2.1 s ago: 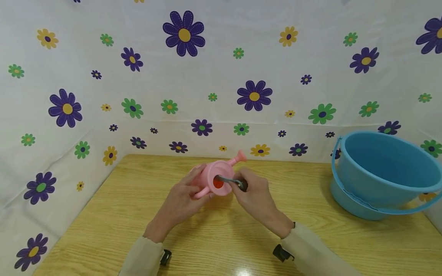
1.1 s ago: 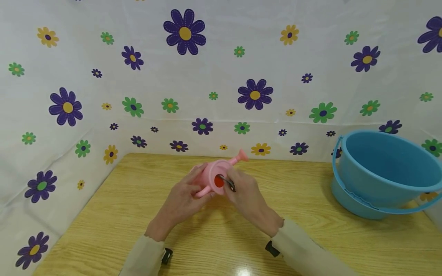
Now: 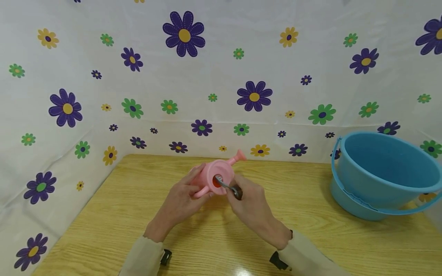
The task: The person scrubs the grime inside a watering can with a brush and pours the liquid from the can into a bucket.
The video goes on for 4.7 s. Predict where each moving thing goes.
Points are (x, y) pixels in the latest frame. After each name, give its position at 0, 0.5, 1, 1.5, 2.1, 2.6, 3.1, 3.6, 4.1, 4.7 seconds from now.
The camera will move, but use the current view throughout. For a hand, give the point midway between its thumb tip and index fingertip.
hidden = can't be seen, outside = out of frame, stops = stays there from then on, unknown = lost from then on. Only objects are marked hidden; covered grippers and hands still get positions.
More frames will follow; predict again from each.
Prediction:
blue scrub brush: (229, 188) (231, 189) (227, 186) (231, 190) (232, 192) (233, 191) (234, 192) (235, 193) (238, 192) (248, 190)
right hand: (222, 187) (224, 188) (225, 190) (228, 196) (227, 195) (229, 197) (231, 198) (233, 199) (238, 197) (246, 197)

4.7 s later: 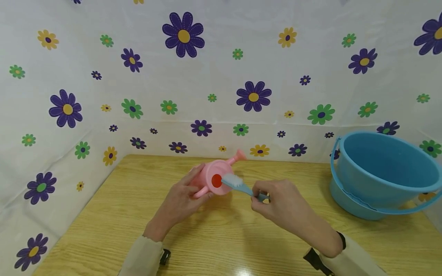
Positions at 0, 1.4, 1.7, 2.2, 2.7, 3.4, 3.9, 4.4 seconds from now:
blue scrub brush: (247, 190) (280, 199) (277, 205) (274, 207) (274, 213) stops
blue plastic bucket: (381, 176) (381, 176) (381, 176) (381, 176) (381, 176) (383, 175) (348, 172) (353, 175)
right hand: (245, 197) (272, 203) (269, 210) (264, 213) (266, 202) (348, 171) (367, 170) (388, 161)

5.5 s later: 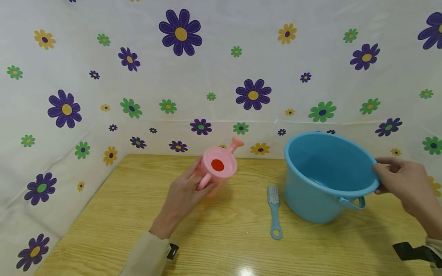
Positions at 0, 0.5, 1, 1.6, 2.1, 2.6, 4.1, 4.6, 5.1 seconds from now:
pink watering can: (217, 170) (229, 161) (245, 151) (274, 137) (283, 135) (290, 135) (307, 137) (316, 135) (321, 134)
left hand: (207, 174) (219, 176) (235, 167) (260, 154) (270, 145) (276, 147) (286, 158) (290, 155) (293, 150)
right hand: (359, 160) (351, 149) stops

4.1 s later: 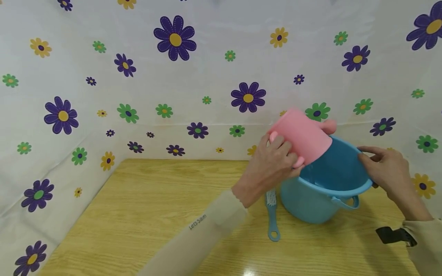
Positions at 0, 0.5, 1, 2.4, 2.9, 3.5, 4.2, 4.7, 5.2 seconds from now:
pink watering can: (301, 138) (310, 136) (315, 135) (328, 140) (327, 140) (318, 140) (303, 137) (287, 136) (256, 144)
left hand: (281, 159) (285, 156) (288, 151) (292, 153) (293, 152) (290, 163) (289, 167) (279, 159) (251, 162)

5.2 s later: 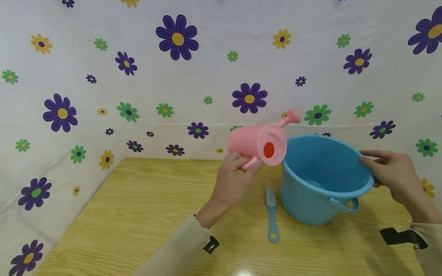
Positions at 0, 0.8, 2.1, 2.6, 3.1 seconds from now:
pink watering can: (258, 145) (209, 176) (188, 177) (187, 180) hidden
blue plastic bucket: (324, 179) (327, 177) (342, 169) stops
left hand: (252, 163) (198, 181) (177, 179) (175, 182) unknown
right hand: (347, 153) (353, 153) (372, 149) (374, 149) unknown

